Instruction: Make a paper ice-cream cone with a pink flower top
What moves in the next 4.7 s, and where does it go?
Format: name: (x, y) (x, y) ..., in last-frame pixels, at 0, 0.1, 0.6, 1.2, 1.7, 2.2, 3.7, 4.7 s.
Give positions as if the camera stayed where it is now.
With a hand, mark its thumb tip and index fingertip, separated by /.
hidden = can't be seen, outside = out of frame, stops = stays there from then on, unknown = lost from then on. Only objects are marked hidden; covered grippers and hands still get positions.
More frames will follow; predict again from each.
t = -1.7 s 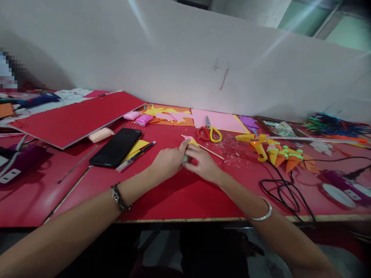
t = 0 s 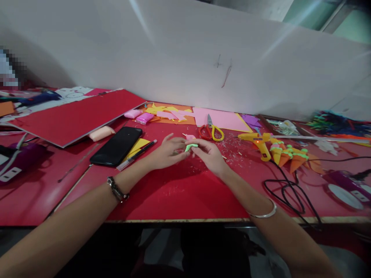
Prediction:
small green clay ball: (191, 147) (192, 146) (202, 143) (209, 139) (203, 139) (205, 138) hidden (204, 139)
left hand: (188, 154)/(190, 151) (190, 152)/(189, 159) (188, 154)/(182, 162) (177, 150)/(178, 151) stops
right hand: (192, 148)/(187, 145) (194, 147)/(188, 143) (196, 144)/(196, 144) (211, 132)/(207, 147) (202, 142)/(205, 140) (203, 140)/(205, 136) (208, 134)/(205, 139) (204, 140)/(201, 135)

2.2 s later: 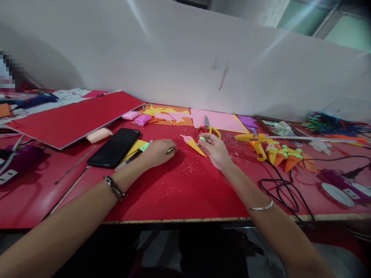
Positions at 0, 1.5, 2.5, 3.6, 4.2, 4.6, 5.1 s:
right hand: (200, 141)/(202, 137) (205, 135)/(202, 140) (200, 141)/(198, 136) (201, 139)/(203, 136) (207, 134)/(202, 136) stops

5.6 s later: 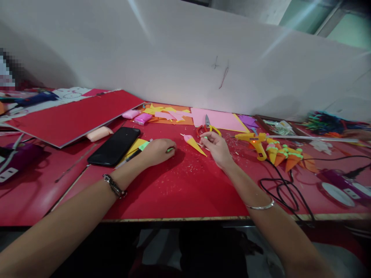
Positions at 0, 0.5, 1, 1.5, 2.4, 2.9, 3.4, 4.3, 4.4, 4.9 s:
yellow paper cone with pink top: (194, 144) (194, 144) (194, 144) (195, 142) (196, 141) (196, 134) (199, 138) (178, 143) stops
left hand: (173, 151)/(175, 152) (174, 151)/(175, 151) (174, 150)/(175, 151) (174, 149)/(176, 150) (183, 156)/(186, 149) (183, 152)/(190, 148) (188, 165)/(181, 168) (186, 147)/(183, 132) stops
right hand: (202, 138)/(201, 138) (203, 137)/(199, 140) (206, 137)/(197, 138) (201, 146)/(202, 150) (193, 151)/(194, 154) (199, 136)/(199, 145) (200, 137)/(199, 142) (196, 145)/(190, 139) (199, 139)/(192, 144) (200, 139)/(195, 139)

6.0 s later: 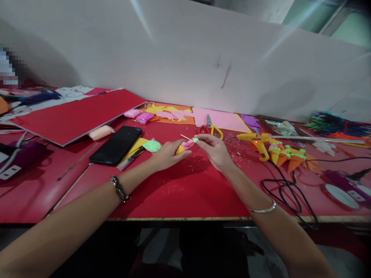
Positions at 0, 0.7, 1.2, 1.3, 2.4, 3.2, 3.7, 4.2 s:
yellow paper cone with pink top: (183, 148) (183, 147) (183, 147) (183, 147) (175, 140) (181, 151) stops
green clay in clear wrapper: (152, 145) (152, 145) (152, 145) (152, 145) (179, 156) (169, 143) stops
small green clay ball: (196, 140) (196, 140) (195, 141) (195, 141) (183, 129) (193, 145) (195, 148) (194, 148)
left hand: (191, 152)/(190, 147) (192, 151)/(190, 145) (191, 153)/(190, 145) (191, 153)/(190, 145) (182, 142)/(179, 145) (186, 156)/(186, 150) (187, 158)/(188, 153) (188, 158)/(186, 156)
right hand: (198, 142)/(196, 136) (198, 142)/(197, 138) (196, 142)/(196, 139) (196, 142)/(196, 140) (184, 163)/(183, 162) (189, 160)/(183, 158) (189, 159)/(186, 157) (189, 158)/(188, 156)

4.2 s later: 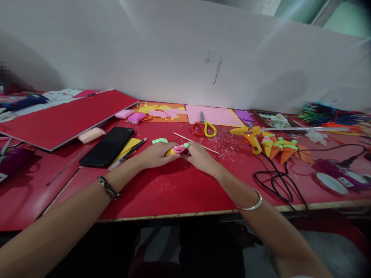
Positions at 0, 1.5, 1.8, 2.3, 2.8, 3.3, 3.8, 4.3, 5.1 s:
yellow paper cone with pink top: (174, 151) (167, 138) (166, 138) (164, 136) (169, 139) (167, 139) (161, 136) (157, 134) (167, 139)
small green clay ball: (186, 145) (176, 127) (175, 126) (168, 120) (174, 124) (172, 124) (166, 119) (159, 117) (171, 123)
left hand: (179, 155)/(179, 153) (173, 139)/(173, 136) (173, 138)/(173, 135) (175, 139)/(173, 134) (180, 145)/(179, 138) (179, 143)/(175, 145) (174, 139)/(172, 137) (171, 134)/(169, 133) (178, 142)/(176, 142)
right hand: (182, 156)/(181, 154) (190, 142)/(189, 144) (191, 139)/(187, 141) (185, 143)/(181, 139) (181, 145)/(179, 142) (184, 141)/(184, 139) (197, 132)/(200, 131) (190, 136)/(190, 134) (182, 144)/(181, 142)

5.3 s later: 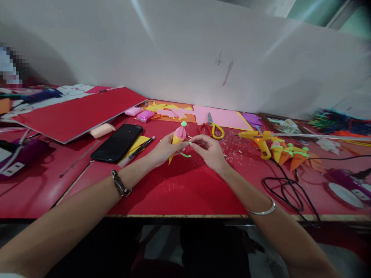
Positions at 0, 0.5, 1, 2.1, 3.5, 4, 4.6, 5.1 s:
yellow paper cone with pink top: (178, 138) (176, 137) (178, 139) (143, 121) (150, 124) (154, 126) (157, 130) (157, 130)
small green clay ball: (184, 124) (182, 122) (185, 125) (141, 106) (150, 107) (153, 108) (158, 113) (156, 112)
tiny green clay bit: (190, 143) (198, 139) (190, 144) hidden hidden hidden hidden hidden
left hand: (188, 144)/(187, 142) (188, 142)/(186, 139) (189, 145)/(187, 143) (156, 121)/(151, 123) (163, 123)/(161, 125) (166, 124)/(164, 126) (170, 126)/(168, 131) (169, 125)/(169, 127)
right hand: (191, 145)/(190, 143) (199, 138)/(199, 137) (190, 146)/(190, 144) (207, 132)/(207, 134) (198, 137)/(197, 139) (198, 138)/(196, 140) (198, 138)/(195, 142) (196, 140)/(194, 142)

